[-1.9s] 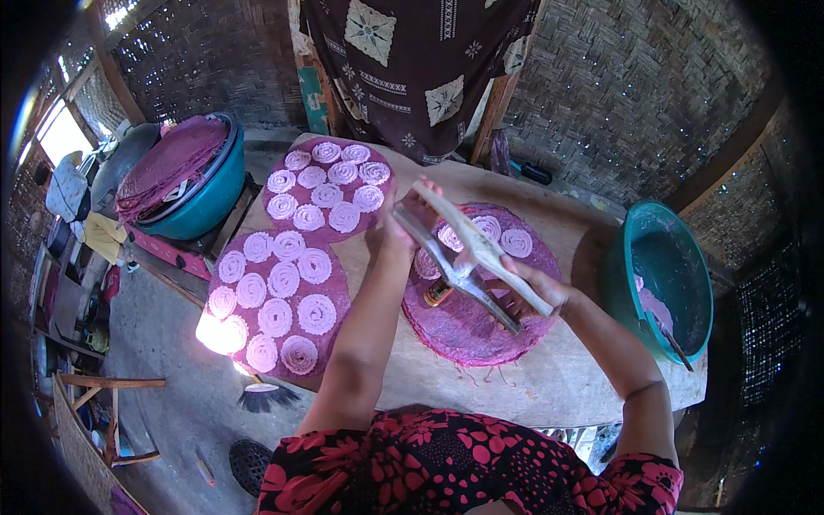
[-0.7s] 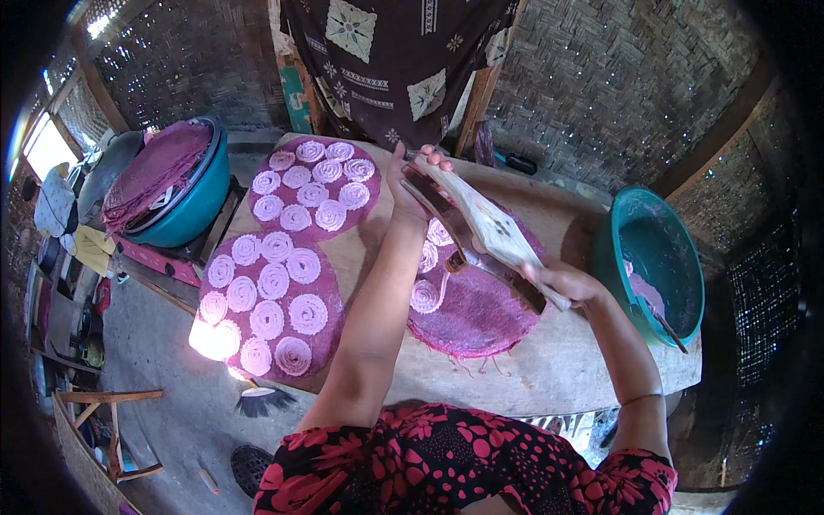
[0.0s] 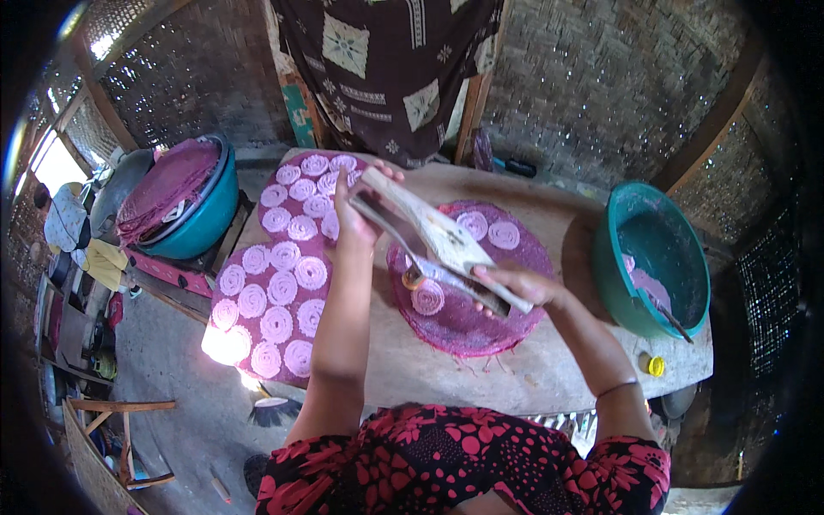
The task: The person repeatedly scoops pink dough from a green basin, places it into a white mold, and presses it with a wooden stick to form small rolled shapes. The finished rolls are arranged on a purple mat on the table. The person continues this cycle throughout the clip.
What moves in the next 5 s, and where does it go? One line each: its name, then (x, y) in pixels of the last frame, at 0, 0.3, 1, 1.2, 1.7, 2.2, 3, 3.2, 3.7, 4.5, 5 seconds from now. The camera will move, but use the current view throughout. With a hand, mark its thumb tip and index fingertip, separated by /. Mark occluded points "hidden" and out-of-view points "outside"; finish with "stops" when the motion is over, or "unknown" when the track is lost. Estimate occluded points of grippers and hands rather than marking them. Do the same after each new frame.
wooden press handle with white plunger: (447, 238) (461, 242) (476, 247) (492, 247) (528, 259) hidden hidden hidden hidden hidden hidden
metal dough mold with gold cylinder: (425, 264) (434, 264) (446, 266) (459, 265) (493, 274) hidden hidden hidden hidden hidden hidden
left hand: (344, 167)/(374, 168) (372, 249)/(386, 252) (406, 292)/(406, 295) (411, 304)/(407, 301) (404, 291)/(389, 282) (410, 331)/(403, 331) (446, 348)/(442, 345) (446, 349)/(443, 345) (450, 372)/(443, 369) (468, 371)/(458, 371) (499, 293)/(486, 239)
right hand: (477, 268)/(472, 296) (486, 272)/(473, 301) (497, 278)/(477, 302) (510, 278)/(487, 299) (548, 296)/(509, 308) unknown

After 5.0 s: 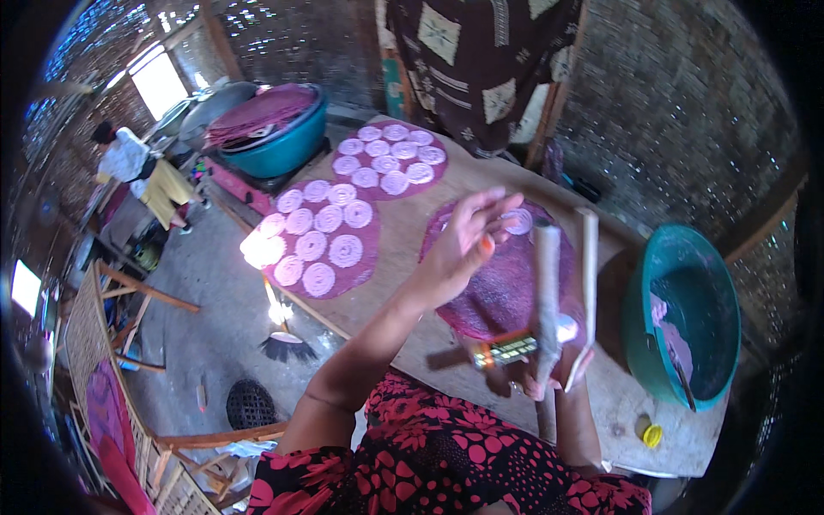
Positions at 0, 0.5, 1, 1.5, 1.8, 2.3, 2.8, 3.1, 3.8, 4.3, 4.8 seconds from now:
wooden press handle with white plunger: hidden (519, 244) (499, 243) (509, 259) (530, 240) (531, 240) (532, 236) (546, 248) (531, 261) (516, 213) (505, 211)
metal dough mold with gold cylinder: hidden (491, 268) (482, 265) (489, 280) (511, 258) (508, 256) (507, 247) (520, 257) (504, 278) (499, 229) (486, 222)
left hand: (485, 237)/(496, 197) (433, 170)/(468, 173) (417, 183)/(440, 186) (422, 183)/(445, 190) (450, 158)/(487, 163) (475, 236)/(474, 248) (455, 263)/(460, 269) (444, 293)/(450, 290) (442, 151)/(493, 159) (445, 150)/(460, 160) (429, 154)/(442, 165)

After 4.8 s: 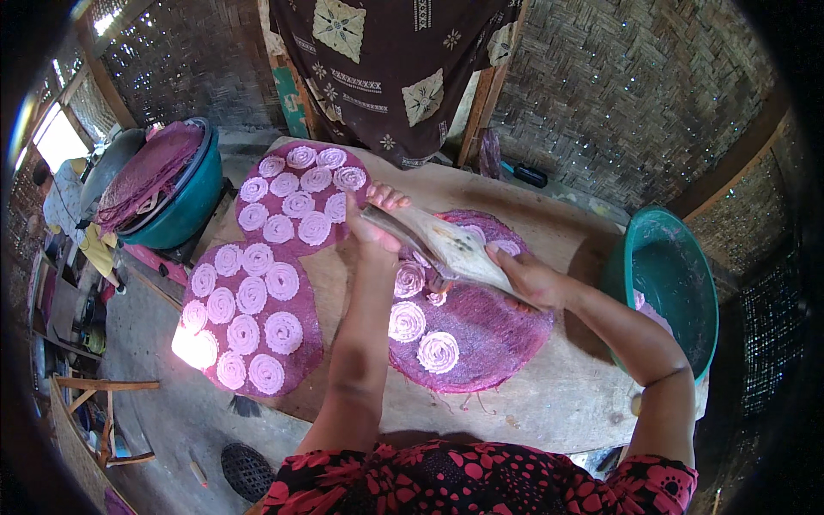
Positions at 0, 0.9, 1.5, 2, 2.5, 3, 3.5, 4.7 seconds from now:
wooden press handle with white plunger: (461, 250) (446, 261) (442, 264) (442, 265) (433, 279) (435, 282) (487, 317) (726, 389)
metal dough mold with gold cylinder: (440, 269) (429, 282) (430, 292) (428, 293) (438, 310) (450, 330) (466, 356) (484, 278)
left hand: (349, 190)/(368, 202) (341, 189)/(352, 211) (332, 197)/(345, 216) (327, 192)/(341, 215) (299, 180)/(315, 216) (292, 174)/(308, 214) (476, 385)/(468, 314) (520, 322)/(528, 302)
right hand: (492, 248)/(498, 300) (481, 264)/(499, 311) (484, 267)/(451, 297) (456, 292)/(442, 309) (439, 318)/(437, 295) (439, 316)/(440, 294) (536, 387)/(523, 355) (775, 339)/(785, 339)

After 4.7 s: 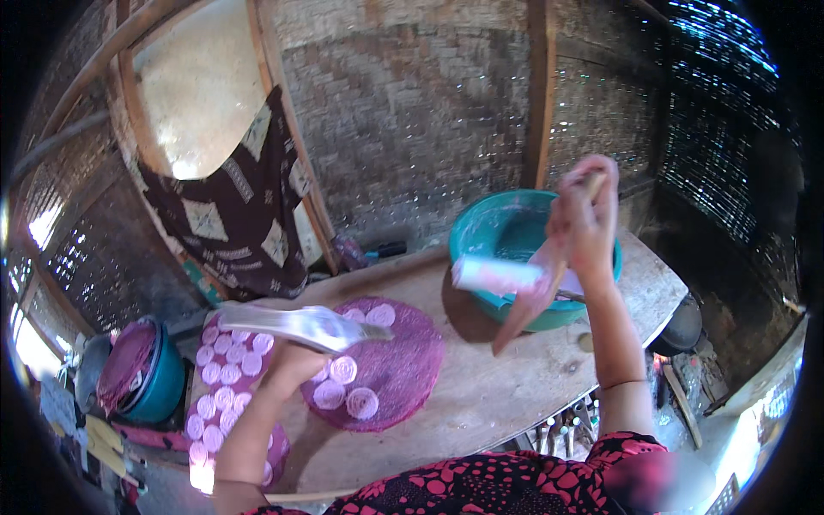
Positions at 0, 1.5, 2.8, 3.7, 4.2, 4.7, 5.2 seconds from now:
wooden press handle with white plunger: (546, 270) (316, 356) (309, 263) hidden hidden (326, 276) (352, 266)
metal dough mold with gold cylinder: (309, 328) (276, 233) (259, 291) (308, 314) (385, 260) (433, 243) (453, 243)
long flat dough spatula: (573, 296) (365, 305) (405, 279) (581, 295) (560, 264) (526, 229) (509, 253)
left hand: (351, 343)/(351, 330) (274, 230)/(296, 249) (265, 262)/(248, 252) (322, 307)/(303, 300) (395, 268)/(376, 254) (443, 242)/(432, 236) (454, 246)/(448, 230)
right hand: (563, 190)/(575, 177) (423, 291)/(397, 280) (452, 311)/(443, 311) (571, 271)/(572, 270) (583, 263)/(583, 258) (563, 237)/(555, 226) (540, 271)/(537, 257)

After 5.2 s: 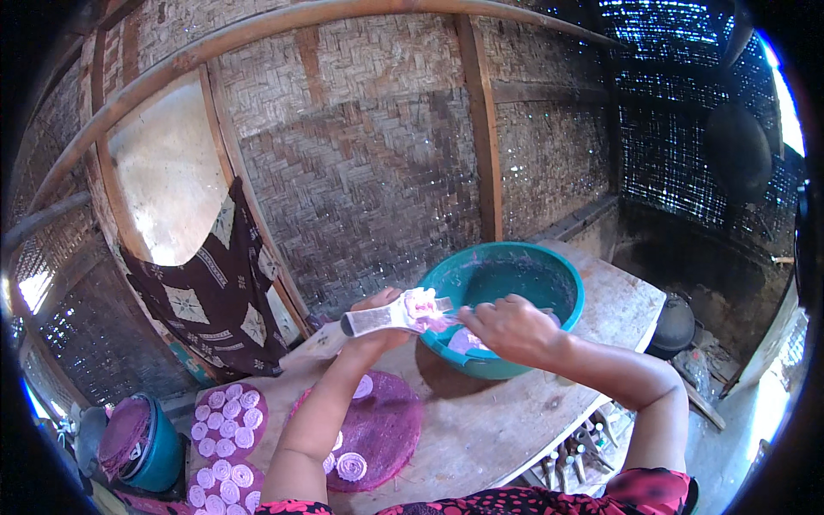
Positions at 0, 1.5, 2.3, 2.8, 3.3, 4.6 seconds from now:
wooden press handle with white plunger: (319, 344) (293, 352) (419, 376) (372, 425) (385, 376) (368, 377)
metal dough mold with gold cylinder: (409, 312) (343, 295) (314, 421) (381, 453) (376, 417) (354, 398)
long flat dough spatula: (451, 317) (513, 328) (539, 333) stops
left hand: (411, 314)/(403, 301) (356, 290)/(350, 280) (332, 414)/(321, 398) (409, 472)/(408, 455) (339, 404)/(338, 356) (316, 395)/(333, 412)
right hand: (486, 327)/(480, 314) (532, 322)/(530, 321) (420, 367)/(396, 367) (391, 467)/(365, 401) (425, 383)/(397, 442) (387, 394)/(383, 405)

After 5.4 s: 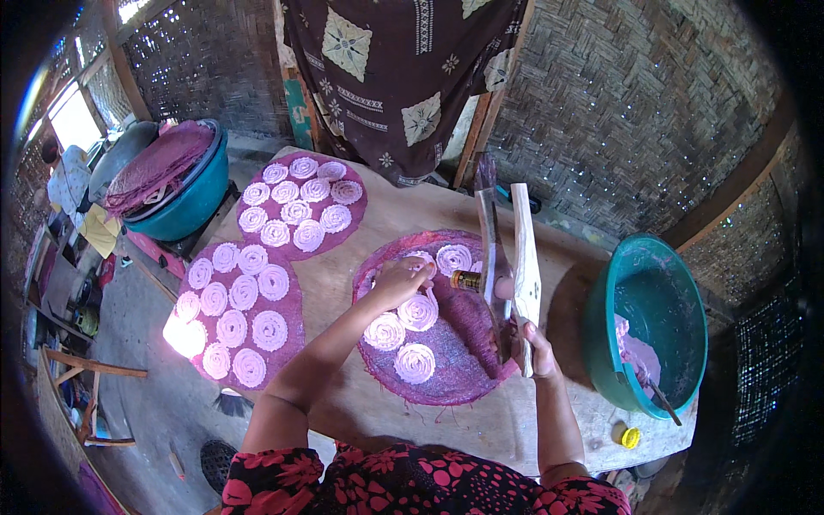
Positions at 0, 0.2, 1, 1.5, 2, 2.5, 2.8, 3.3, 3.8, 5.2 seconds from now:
wooden press handle with white plunger: (525, 283) (539, 290) (552, 319) (556, 332) (560, 334) (621, 388) (634, 383) (628, 375) (560, 391) (520, 323)
metal dough mold with gold cylinder: (491, 282) (500, 289) (518, 315) (522, 325) (524, 331) (585, 393) (604, 386) (594, 377) (504, 416) (501, 344)
round purple mesh mat: (436, 318) (436, 318) (436, 318) (436, 318) (436, 318) (444, 317) (438, 312) (448, 353) (442, 366) (442, 366)
left hand: (429, 270)/(428, 284) (422, 274)/(423, 287) (412, 295)/(402, 295) (409, 319)/(409, 297) (411, 322)/(403, 288) (473, 402)/(485, 367) (471, 376)/(479, 355) (396, 416)/(419, 401) (558, 322)/(591, 268) (434, 223)/(462, 242)
right hand: (528, 325)/(502, 314) (538, 333)/(508, 322) (549, 362)/(515, 350) (557, 370)/(516, 352) (562, 374)/(520, 353) (602, 396)/(544, 370) (614, 405)/(563, 377) (617, 411)/(566, 384) (601, 411)/(507, 401) (548, 347)/(540, 384)

